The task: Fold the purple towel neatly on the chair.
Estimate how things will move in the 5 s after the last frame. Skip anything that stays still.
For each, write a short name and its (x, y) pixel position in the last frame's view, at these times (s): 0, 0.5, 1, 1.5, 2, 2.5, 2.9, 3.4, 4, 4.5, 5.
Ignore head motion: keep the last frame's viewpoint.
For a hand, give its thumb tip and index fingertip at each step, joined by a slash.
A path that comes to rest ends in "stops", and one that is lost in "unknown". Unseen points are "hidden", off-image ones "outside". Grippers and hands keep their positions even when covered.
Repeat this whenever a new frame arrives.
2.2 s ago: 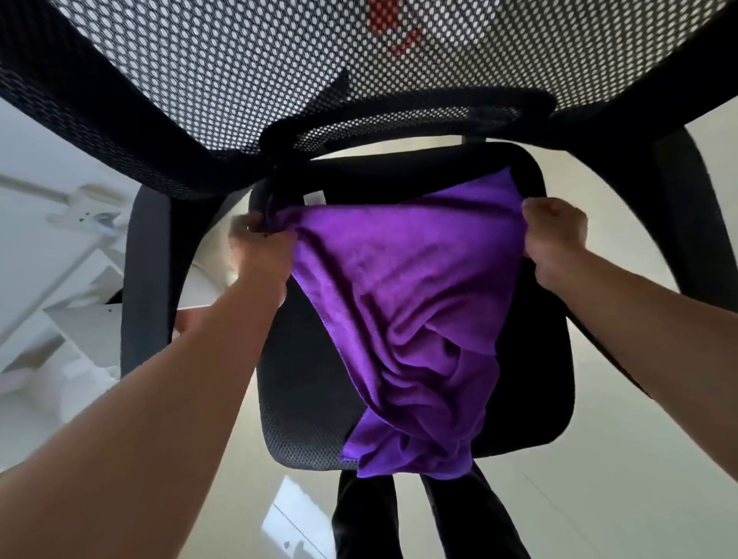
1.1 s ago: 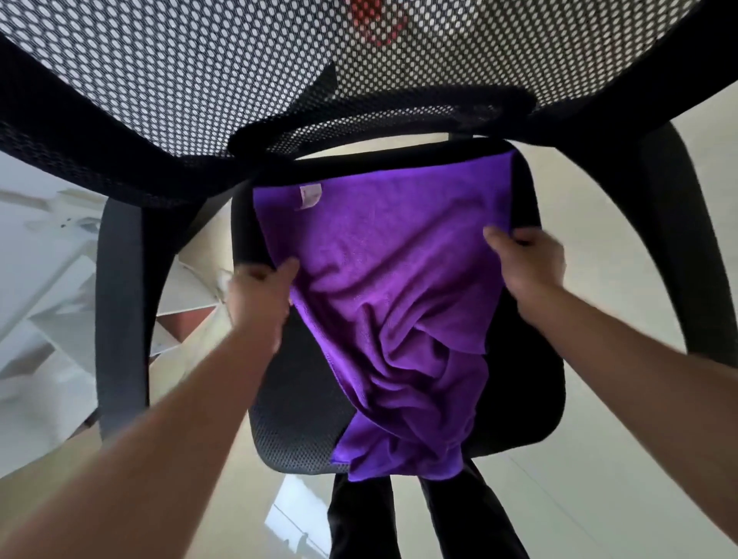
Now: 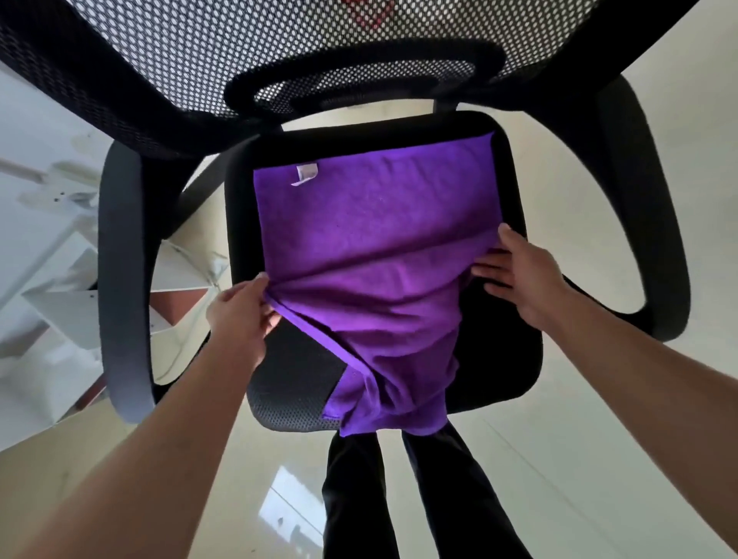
purple towel: (381, 271) (384, 276) (391, 303) (372, 279) (374, 271) (375, 252) (365, 243) (384, 261) (393, 317) (394, 466) (403, 494)
left hand: (267, 277)/(260, 282) (331, 344)/(330, 346) (271, 418)/(277, 437) (247, 269)/(252, 269) (335, 413)/(325, 430) (295, 350)/(286, 354) (284, 358)/(277, 362) (279, 364)/(271, 368) (312, 458)/(303, 466) outside outside
right hand: (495, 229)/(481, 242) (455, 271)/(453, 277) (517, 380)/(516, 396) (498, 216)/(492, 224) (415, 325)/(428, 340) (409, 291)/(410, 294) (395, 243)/(400, 249) (481, 257)/(489, 266) (494, 405)/(504, 414) outside outside

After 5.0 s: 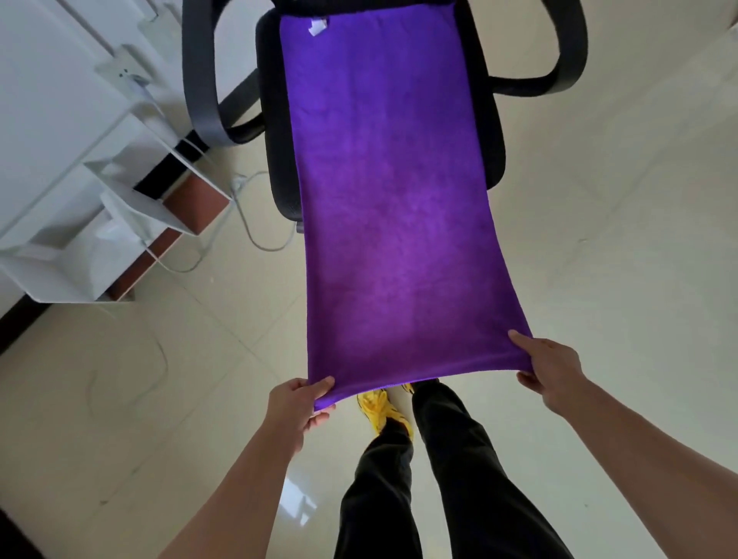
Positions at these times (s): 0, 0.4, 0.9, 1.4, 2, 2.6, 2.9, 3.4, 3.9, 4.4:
purple towel: (398, 207) (390, 140) (389, 96) (375, 93) (380, 116) (380, 96) (377, 95) (382, 76) (381, 120) (383, 110)
left hand: (334, 382)/(322, 391) (297, 263)/(293, 260) (277, 92)/(288, 77) (271, 18)/(272, 8) (284, 25)/(284, 40) (302, 72)/(287, 86) (319, 154)/(301, 155) (301, 129)/(298, 139) (303, 206)/(293, 202) (309, 62)/(314, 59)
right hand: (507, 333)/(516, 347) (519, 214)/(525, 217) (494, 21)/(497, 33) outside (443, 2)/(450, 16) (452, 56)/(467, 71) (457, 134)/(467, 140) (481, 106)/(486, 125) (480, 185)/(488, 177) (446, 41)/(439, 42)

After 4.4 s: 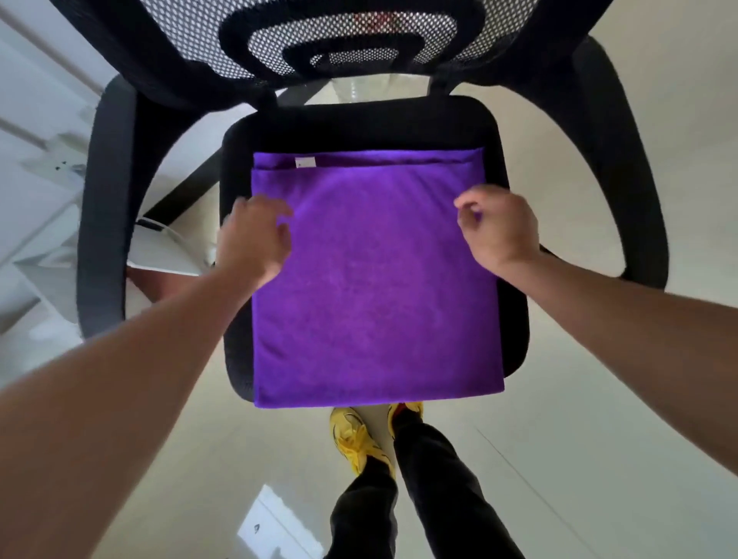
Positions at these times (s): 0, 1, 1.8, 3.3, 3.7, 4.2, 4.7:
purple towel: (376, 279) (374, 262) (375, 257) (376, 328) (382, 266) (374, 257) (380, 256)
left hand: (279, 221)/(289, 209) (275, 147)/(271, 146) (288, 361)/(276, 365) (249, 432)/(227, 444) (244, 228)/(251, 227) (333, 208)/(342, 204) (296, 283)/(302, 281)
right hand: (465, 208)/(456, 202) (460, 140)/(468, 140) (492, 331)/(507, 329) (524, 423)/(524, 428) (522, 237)/(515, 233) (416, 216)/(402, 210) (469, 267)/(463, 267)

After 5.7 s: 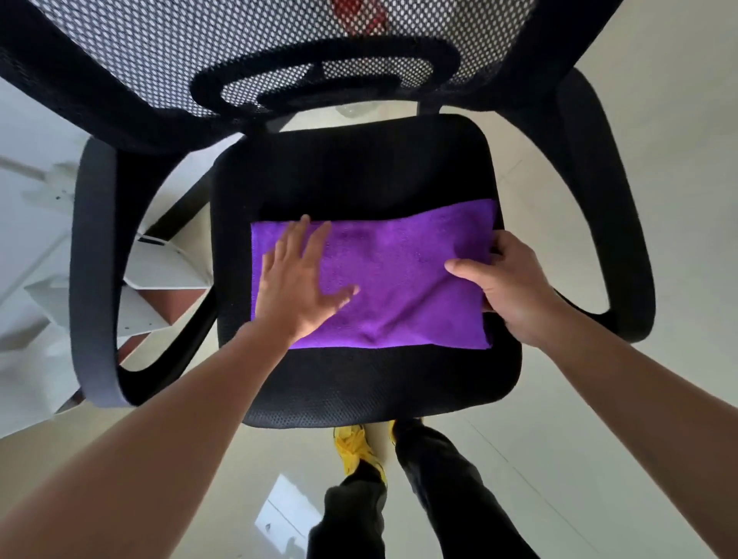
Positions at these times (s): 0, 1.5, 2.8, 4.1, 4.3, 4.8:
purple towel: (375, 280) (311, 282) (328, 298) (321, 281) (327, 296) (356, 373)
left hand: (354, 287)/(324, 223) (308, 333)/(282, 247) (294, 259)/(294, 233) (293, 243)/(288, 231) (318, 263)/(335, 200) (309, 360)/(329, 332)
right hand: (445, 261)/(464, 245) (376, 316)/(393, 321) (337, 372)/(335, 347) (316, 299)/(328, 295) (338, 319)/(368, 298) (365, 408)/(391, 381)

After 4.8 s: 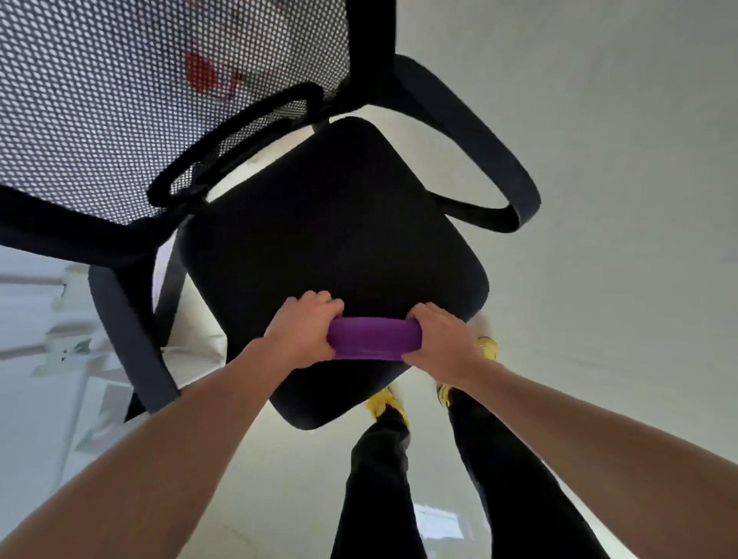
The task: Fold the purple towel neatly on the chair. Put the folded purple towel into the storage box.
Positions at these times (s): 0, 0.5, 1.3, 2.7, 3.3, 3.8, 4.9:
purple towel: (375, 338) (719, 295) outside outside outside outside outside
left hand: (338, 348)/(340, 321) (698, 304)/(705, 275) outside outside outside outside outside
right hand: (396, 357)/(402, 328) outside outside outside outside outside outside

